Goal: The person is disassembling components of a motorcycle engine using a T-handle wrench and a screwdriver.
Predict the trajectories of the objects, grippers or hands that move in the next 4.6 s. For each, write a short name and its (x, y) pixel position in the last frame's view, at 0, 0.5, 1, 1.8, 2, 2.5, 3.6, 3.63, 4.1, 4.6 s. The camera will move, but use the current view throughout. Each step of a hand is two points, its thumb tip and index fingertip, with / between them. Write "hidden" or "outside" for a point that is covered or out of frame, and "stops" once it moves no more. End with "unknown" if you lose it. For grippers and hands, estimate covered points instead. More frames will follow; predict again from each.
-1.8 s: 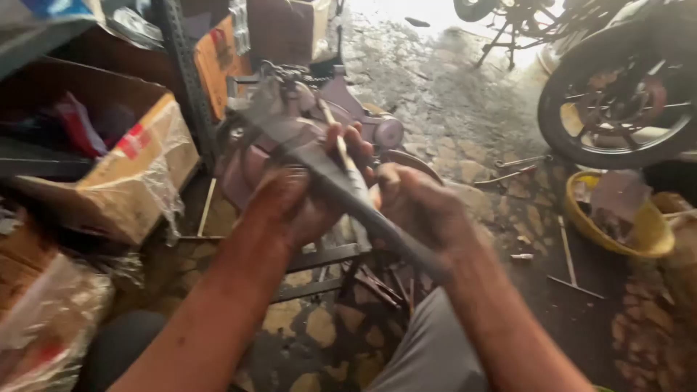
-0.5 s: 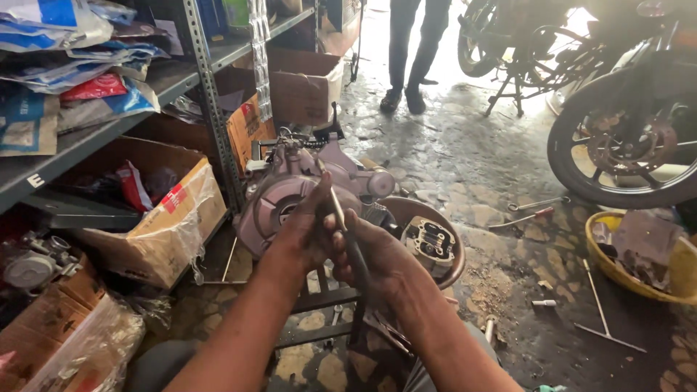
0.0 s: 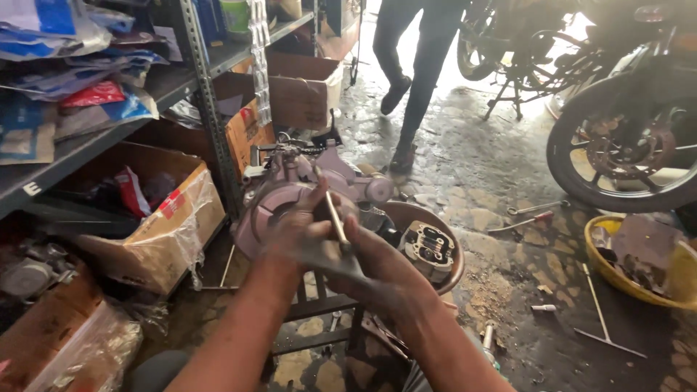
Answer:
T-handle socket wrench with dark wrapped grip: (341, 234) (335, 238) (340, 225) (327, 219) (330, 228) (325, 236) (393, 232) (395, 232) (399, 231) (399, 237)
left hand: (318, 184)/(333, 199) (320, 186)/(338, 188) (318, 186)/(313, 162) (321, 197)/(317, 162) (316, 196)/(317, 160) (322, 185)/(314, 161) (349, 185)/(346, 166) (350, 185)/(346, 167) (355, 185)/(344, 170) (357, 196)/(355, 177)
right hand: (360, 227)/(326, 235) (340, 227)/(304, 232) (356, 228)/(313, 222) (337, 220)/(300, 220) (351, 193)/(291, 215) (356, 203)/(287, 235) (411, 212)/(385, 214) (413, 212)/(385, 214) (418, 221)/(395, 222) (418, 234)/(388, 222)

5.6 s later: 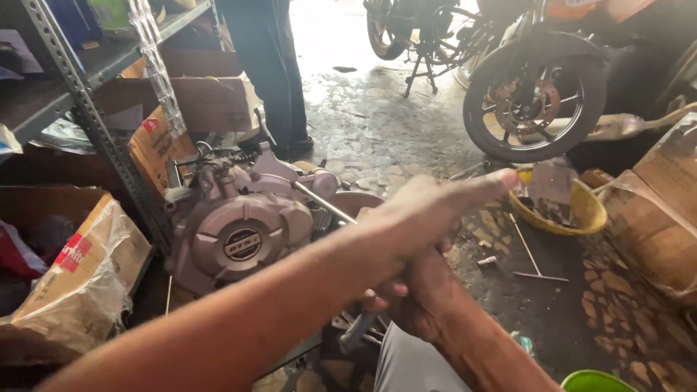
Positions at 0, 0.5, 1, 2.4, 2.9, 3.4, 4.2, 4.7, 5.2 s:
T-handle socket wrench with dark wrapped grip: (351, 221) (337, 219) (386, 224) (359, 229) (382, 225) (376, 225) (220, 319) (232, 291) (210, 332)
left hand: (511, 186)/(457, 231) (325, 301)/(345, 296) (347, 189)/(350, 199) (309, 178)/(323, 187) (315, 182)/(332, 196) (320, 186)/(339, 194) (170, 230)/(176, 208) (192, 214)/(165, 182) (216, 175)/(262, 147)
right hand: (396, 215)/(374, 236) (382, 247)/(360, 223) (470, 268)/(473, 225) (396, 230)/(347, 225) (393, 211)/(343, 210) (392, 195)/(344, 218) (212, 344)/(165, 365) (231, 279)/(150, 299) (228, 284)/(178, 318)

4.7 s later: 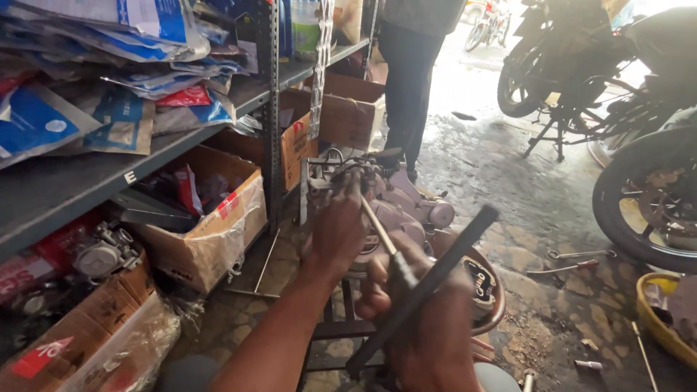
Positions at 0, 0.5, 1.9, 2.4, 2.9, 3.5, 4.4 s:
T-handle socket wrench with dark wrapped grip: (394, 255) (425, 257) (380, 262) (380, 212) (379, 211) (374, 220) (346, 238)
left hand: (365, 195)/(354, 167) (464, 159)/(463, 155) (397, 217)/(396, 179) (384, 220)/(392, 200) (375, 226)/(368, 195) (378, 228)/(360, 198) (300, 248)/(289, 214)
right hand: (432, 233)/(371, 231) (446, 230)/(407, 241) (405, 234)/(414, 213) (401, 211)/(379, 208) (400, 200)/(379, 205) (393, 200)/(378, 213) (359, 241)/(331, 248)

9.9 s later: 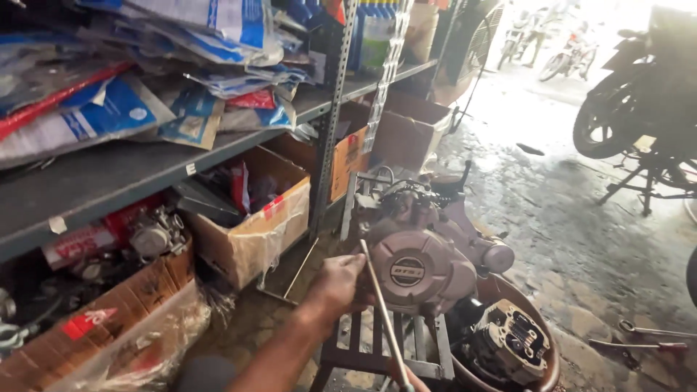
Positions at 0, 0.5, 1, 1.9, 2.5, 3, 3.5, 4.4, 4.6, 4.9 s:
T-handle socket wrench with dark wrapped grip: (392, 338) (385, 315) (366, 253) (368, 326) (354, 329) (356, 325) (360, 335) (317, 375) (299, 387) (316, 364)
left hand: (360, 257)/(374, 271) (413, 234)/(405, 214) (334, 241)/(369, 286) (346, 341)/(344, 336) (350, 255)/(369, 277) (360, 257)/(364, 278) (359, 254)/(372, 271) (348, 276)/(353, 252) (341, 288)/(333, 273) (339, 274)/(334, 261)

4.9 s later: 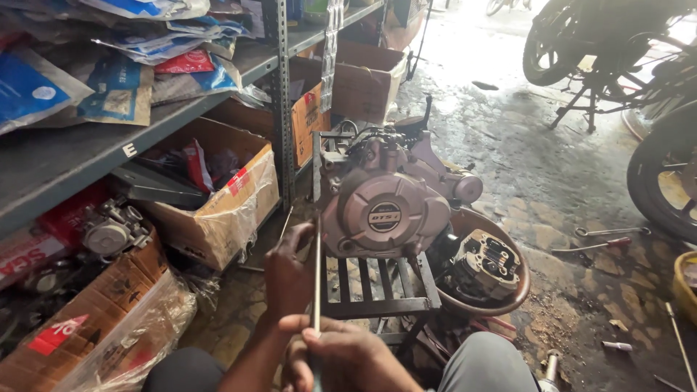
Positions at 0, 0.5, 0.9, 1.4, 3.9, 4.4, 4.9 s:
T-handle socket wrench with dark wrapped grip: (316, 324) (333, 311) (342, 318) (351, 315) (328, 309) (356, 309) (332, 330)
left hand: (322, 236)/(314, 224) (324, 234)/(316, 216) (319, 236)/(319, 216) (480, 319)/(458, 312) unknown
right hand: (310, 338)/(280, 328) (336, 322)/(296, 314) (367, 296)/(310, 284) (363, 324)/(352, 344) (338, 338)/(315, 327) (347, 327)/(320, 304) (322, 355)/(303, 333)

